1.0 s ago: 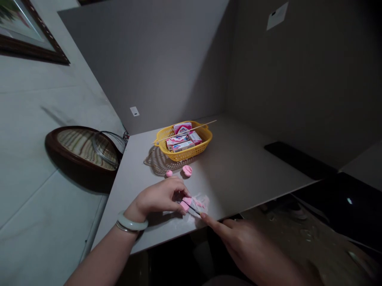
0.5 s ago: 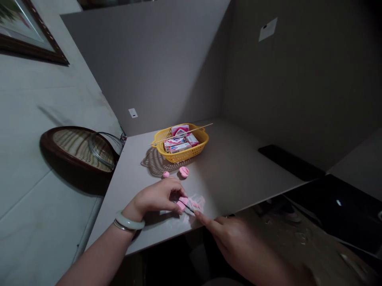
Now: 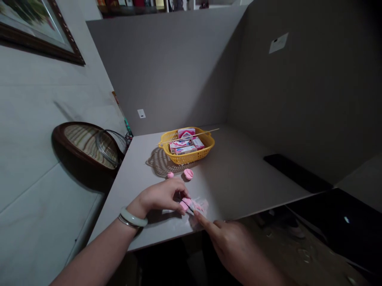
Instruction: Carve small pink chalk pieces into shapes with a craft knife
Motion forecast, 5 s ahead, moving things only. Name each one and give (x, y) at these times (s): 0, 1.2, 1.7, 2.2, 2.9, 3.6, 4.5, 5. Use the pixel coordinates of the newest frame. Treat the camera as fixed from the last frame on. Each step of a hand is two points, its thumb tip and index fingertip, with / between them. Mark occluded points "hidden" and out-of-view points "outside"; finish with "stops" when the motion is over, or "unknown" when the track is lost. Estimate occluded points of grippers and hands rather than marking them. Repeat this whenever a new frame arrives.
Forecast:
left hand: (185, 217)/(189, 202) (188, 218)/(192, 203) (188, 217)/(192, 203) (189, 219)/(193, 204) (186, 212)/(191, 199) (183, 200)/(179, 196) (183, 213)/(181, 208) (183, 214)/(180, 210)

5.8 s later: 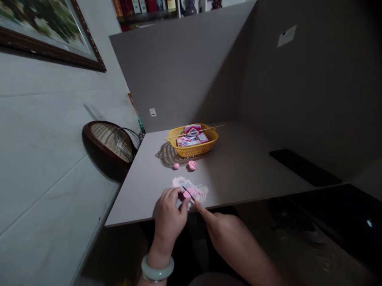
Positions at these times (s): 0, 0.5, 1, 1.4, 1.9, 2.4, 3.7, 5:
pink chalk piece: (187, 194) (186, 195) (185, 193) (185, 193) (185, 193) (186, 185) (190, 191) (189, 191)
left hand: (185, 197)/(184, 194) (184, 197)/(184, 195) (184, 196)/(183, 193) (184, 196)/(182, 194) (184, 196)/(182, 194) (184, 193)/(179, 186) (183, 196)/(186, 195) (186, 194)/(188, 193)

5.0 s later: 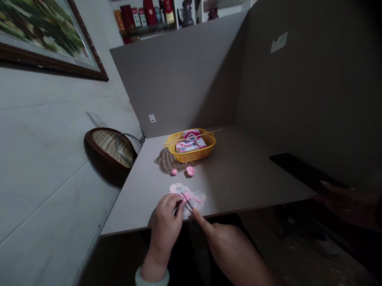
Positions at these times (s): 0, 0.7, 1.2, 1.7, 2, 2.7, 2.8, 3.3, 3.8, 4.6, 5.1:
yellow craft knife: (193, 209) (196, 216) (194, 214) (192, 212) (191, 212) (195, 212) (193, 209) (187, 200) (188, 202) stops
right hand: (219, 236)/(193, 212) (220, 248)/(195, 218) unknown

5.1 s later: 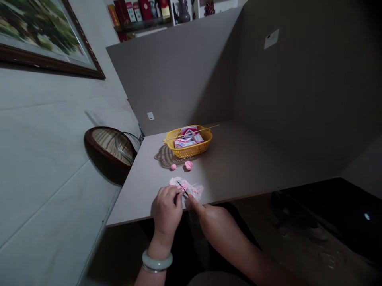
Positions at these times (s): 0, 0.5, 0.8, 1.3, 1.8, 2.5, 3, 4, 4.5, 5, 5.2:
yellow craft knife: (187, 194) (187, 193) (186, 192) (185, 191) (186, 191) (193, 202) (191, 198) (187, 192) (193, 201) (190, 198) (188, 194)

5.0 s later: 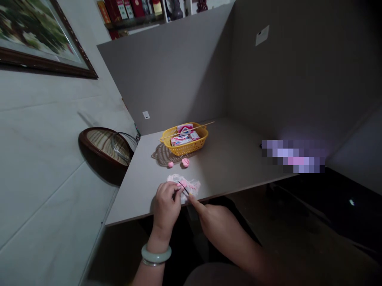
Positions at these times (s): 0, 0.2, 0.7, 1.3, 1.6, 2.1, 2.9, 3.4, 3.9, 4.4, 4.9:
yellow craft knife: (189, 194) (186, 190) (183, 189) (186, 188) (186, 189) (191, 189) (218, 171) (221, 163) (230, 169) stops
pink chalk piece: (181, 185) (182, 186) (181, 185) (181, 185) (181, 186) (180, 183) (159, 176) (167, 183) (181, 186) (189, 203) (188, 211)
pink chalk fragment: hidden hidden hidden hidden hidden hidden hidden hidden hidden (197, 204) (196, 212)
left hand: (180, 188)/(181, 190) (180, 187)/(181, 189) (180, 187)/(180, 187) (179, 187)/(180, 188) (180, 188)/(179, 188) (180, 184)/(181, 190) (160, 181)/(159, 182) (168, 188)/(168, 189) (182, 190)/(183, 192) (192, 203)/(193, 212) (189, 209)/(193, 219)
right hand: (207, 214)/(190, 196) (203, 210)/(188, 193) (200, 211)/(187, 191) (202, 207)/(187, 191) (204, 208)/(187, 193) (205, 206)/(189, 193) (229, 185)/(217, 170) (222, 173)/(222, 166) (197, 194)/(194, 183) (189, 213)/(204, 213) (190, 215)/(203, 221)

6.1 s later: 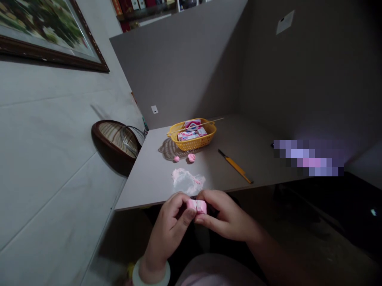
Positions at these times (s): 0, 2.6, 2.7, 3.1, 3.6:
yellow craft knife: (236, 167) (236, 167) (237, 166) (240, 162) (230, 183)
pink chalk piece: (192, 206) (163, 181) (166, 181) (172, 178) (167, 181)
pink chalk fragment: (201, 207) (195, 151) stops
left hand: (194, 206)/(191, 214) (164, 178)/(166, 178) (167, 178)/(168, 177) (169, 175)/(176, 176) (165, 179)/(167, 179)
right hand: (193, 220)/(204, 217) (225, 160)/(228, 158) unknown

